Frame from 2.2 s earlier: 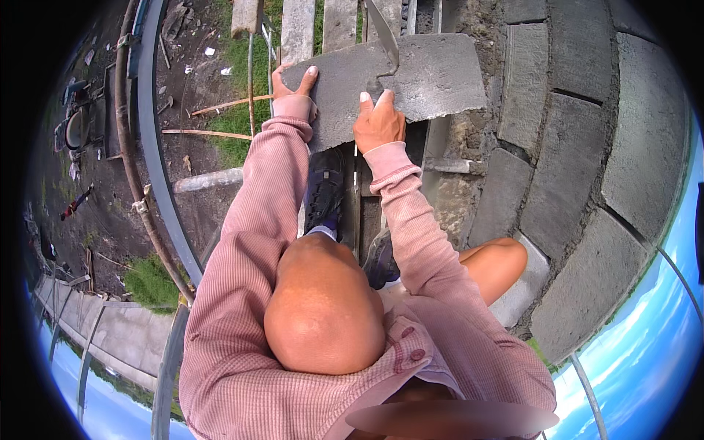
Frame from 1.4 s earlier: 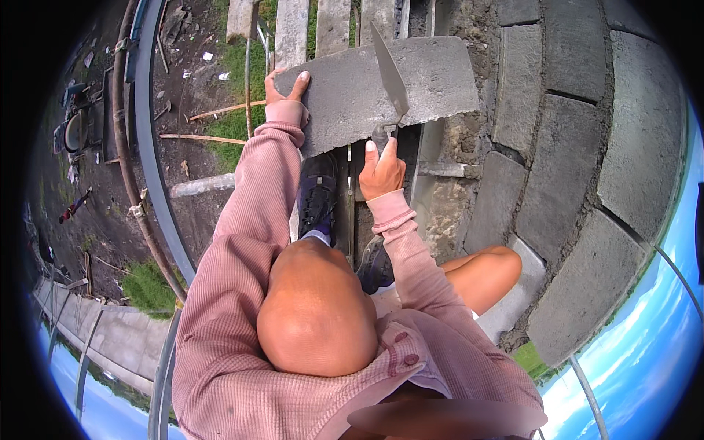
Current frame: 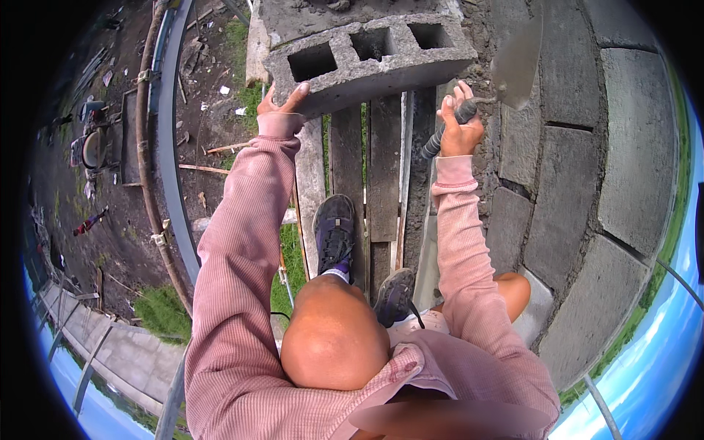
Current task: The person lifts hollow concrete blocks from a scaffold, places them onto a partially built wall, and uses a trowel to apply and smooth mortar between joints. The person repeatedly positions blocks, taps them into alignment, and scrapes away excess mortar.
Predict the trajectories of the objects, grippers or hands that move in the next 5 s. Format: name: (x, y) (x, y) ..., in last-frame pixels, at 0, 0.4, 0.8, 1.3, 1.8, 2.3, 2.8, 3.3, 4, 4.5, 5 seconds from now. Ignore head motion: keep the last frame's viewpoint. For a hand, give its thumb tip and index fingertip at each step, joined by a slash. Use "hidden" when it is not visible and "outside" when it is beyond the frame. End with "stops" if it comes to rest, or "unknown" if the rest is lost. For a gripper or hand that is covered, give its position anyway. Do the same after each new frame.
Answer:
steel trowel with dark handle: (502, 84) (483, 25) (397, 43) (412, 54) (410, 58) (384, 66) (411, 56) (381, 27) (402, 35) (393, 47) (372, 59)
gray hollow concrete block: (371, 64) (363, 52) (370, 43) stops
left hand: (312, 93)/(293, 91) (301, 66)/(275, 70) (293, 31)/(277, 35) (285, 49)/(282, 23) stops
right hand: (446, 95)/(460, 82) (437, 40)/(461, 29) (373, 88)/(379, 91) (357, 79)/(360, 79) (354, 94)/(361, 91) (355, 102)/(363, 103) (353, 79)/(361, 79) (343, 60)/(354, 61) (350, 69)/(357, 68) (353, 87)/(362, 85) (352, 99)/(362, 98)

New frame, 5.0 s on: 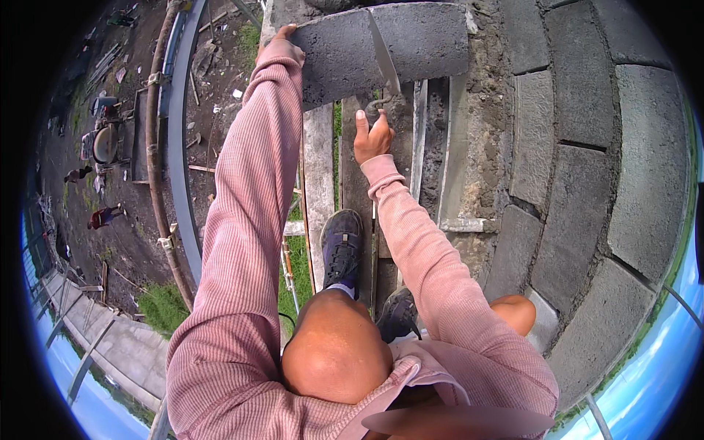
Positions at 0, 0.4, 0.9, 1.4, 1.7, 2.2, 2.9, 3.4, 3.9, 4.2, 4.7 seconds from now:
steel trowel with dark handle: (385, 71) (422, 90) (402, 73) (408, 54) (422, 43) (405, 26) (432, 26) (487, 108) (448, 105) (428, 107) (428, 108)
gray hollow concrete block: (378, 51) (380, 52) (378, 50) (380, 51) (381, 50) (380, 49) (378, 52) (381, 67) (375, 93) (395, 115) (401, 117)
left hand: (297, 57)/(293, 31) (297, 55)/(293, 31) (298, 55)/(294, 30) (300, 59)/(297, 33) (298, 56)/(289, 31) (299, 60)/(292, 32) (301, 61)/(290, 36) (292, 66)/(286, 75) (332, 122)/(320, 133) (351, 157)/(327, 163) (353, 165)/(328, 169)
right hand: (363, 113)/(374, 112) (367, 118)/(374, 115) (365, 112)/(375, 114) (363, 86)/(374, 90) (358, 73)/(365, 76) (361, 63)/(369, 69) (367, 61)/(373, 66) (439, 130)/(438, 132) (419, 168)/(420, 159) (409, 177)/(410, 181) (414, 179)/(422, 171)

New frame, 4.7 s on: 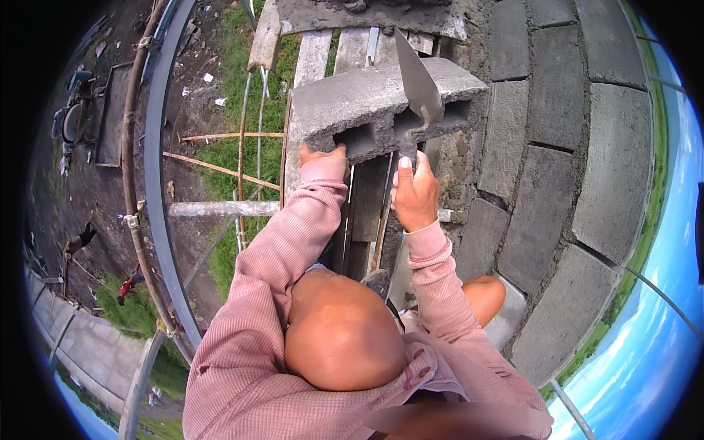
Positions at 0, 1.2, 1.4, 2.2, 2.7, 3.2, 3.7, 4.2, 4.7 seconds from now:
steel trowel with dark handle: (419, 99) (430, 61) (397, 84) (436, 40) (504, 56) (457, 84) (466, 49) (403, 65) (436, 33)
gray hollow concrete block: (385, 108) (387, 120) (387, 121) (384, 123) (385, 124) (384, 112) (379, 111) (375, 110) (348, 104)
left hand: (333, 148)/(308, 151) (353, 168)/(317, 143) (353, 168)/(319, 145) (352, 171)/(319, 148) (344, 168)/(323, 147) (325, 148)/(299, 147) (329, 141)/(297, 142) (324, 141)/(292, 142) (321, 137)/(287, 137)
right hand: (399, 161)/(405, 156) (401, 131)/(411, 140) (401, 130)/(407, 148) (410, 102)/(412, 120) (471, 126)/(452, 132) (456, 144)/(465, 131) (458, 84)/(467, 67) (436, 77)/(444, 55) (447, 63)/(454, 47)

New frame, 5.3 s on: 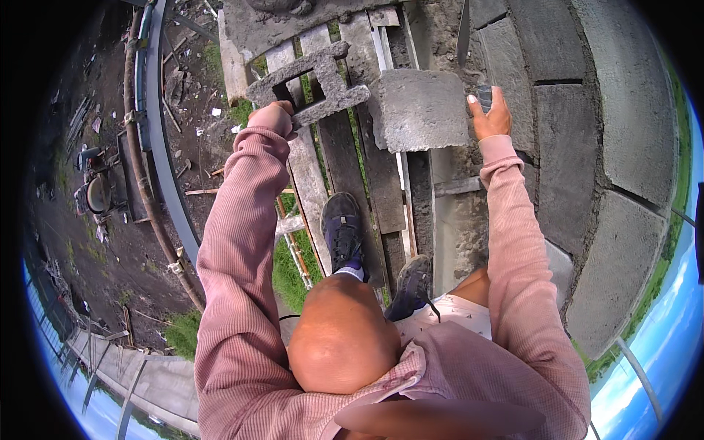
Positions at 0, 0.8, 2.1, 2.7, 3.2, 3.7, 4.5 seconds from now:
steel trowel with dark handle: (466, 55) outside outside stops
gray hollow concrete block: (308, 88) (303, 75) (412, 244) (524, 366) (601, 426) (600, 328) (577, 315)
left hand: (283, 114)/(288, 109) (277, 76)/(259, 80) (368, 301)/(357, 251) (436, 380)/(451, 336) (610, 421)/(607, 389) (614, 330)/(617, 308) (608, 307)/(602, 313)
right hand: (466, 99)/(484, 90) (368, 6)/outside (495, 256)/(447, 255) (545, 424)/(544, 401) outside (597, 426)/(606, 424) outside/(458, 432)

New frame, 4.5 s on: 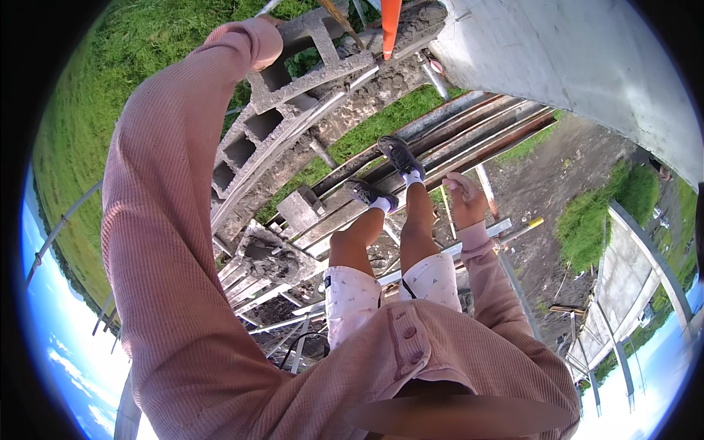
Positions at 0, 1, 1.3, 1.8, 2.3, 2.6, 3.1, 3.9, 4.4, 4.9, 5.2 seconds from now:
gray hollow concrete block: (308, 57) (325, 67) (325, 68) (338, 62) (324, 71) (328, 69) (318, 66) (332, 61) (340, 44) (327, 60) (331, 66)
left hand: (269, 18)/(278, 35) (290, 43)/(297, 57) (293, 45)/(298, 59) (299, 45)/(303, 57) (312, 57)/(314, 54) (307, 64)/(313, 53) (315, 56)/(321, 46) (343, 158)/(349, 159) (379, 145)/(378, 143) (338, 50)/(355, 69) (343, 50)/(357, 70)
right hand: (453, 184)/(449, 176) (446, 192)/(442, 188) (442, 184)/(438, 180) (354, 87)/(377, 66) (341, 70)/(360, 60) (341, 74)/(370, 63) (328, 64)/(336, 42) (324, 46)/(317, 35) (342, 38)/(329, 26) (333, 28)/(320, 30) (331, 29)/(320, 32)

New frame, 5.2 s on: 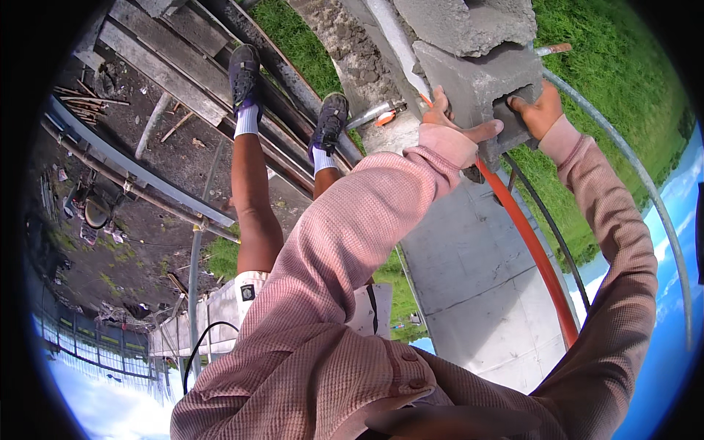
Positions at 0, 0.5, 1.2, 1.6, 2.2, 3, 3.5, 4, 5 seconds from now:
gray hollow concrete block: (482, 93) (483, 94) (489, 94) (488, 93) (484, 90) (478, 87) (446, 69) (452, 42) (491, 26)
left hand: (501, 130)/(441, 89) (498, 126)/(445, 93) (499, 131)/(441, 94) (491, 120)/(440, 88) (479, 113)/(454, 92) (394, 6)/(379, 15) (468, 64)/(478, 58) (461, 33)/(477, 42) (523, 26)/(526, 22)
right hand: (512, 100)/(510, 80) (510, 101)/(509, 84) (515, 107)/(510, 86) (504, 97)/(505, 76) (492, 94)/(494, 62) (359, 208)/(355, 202) (386, 189)/(383, 181) (465, 58)/(406, 68) (127, 81)/(121, 82)

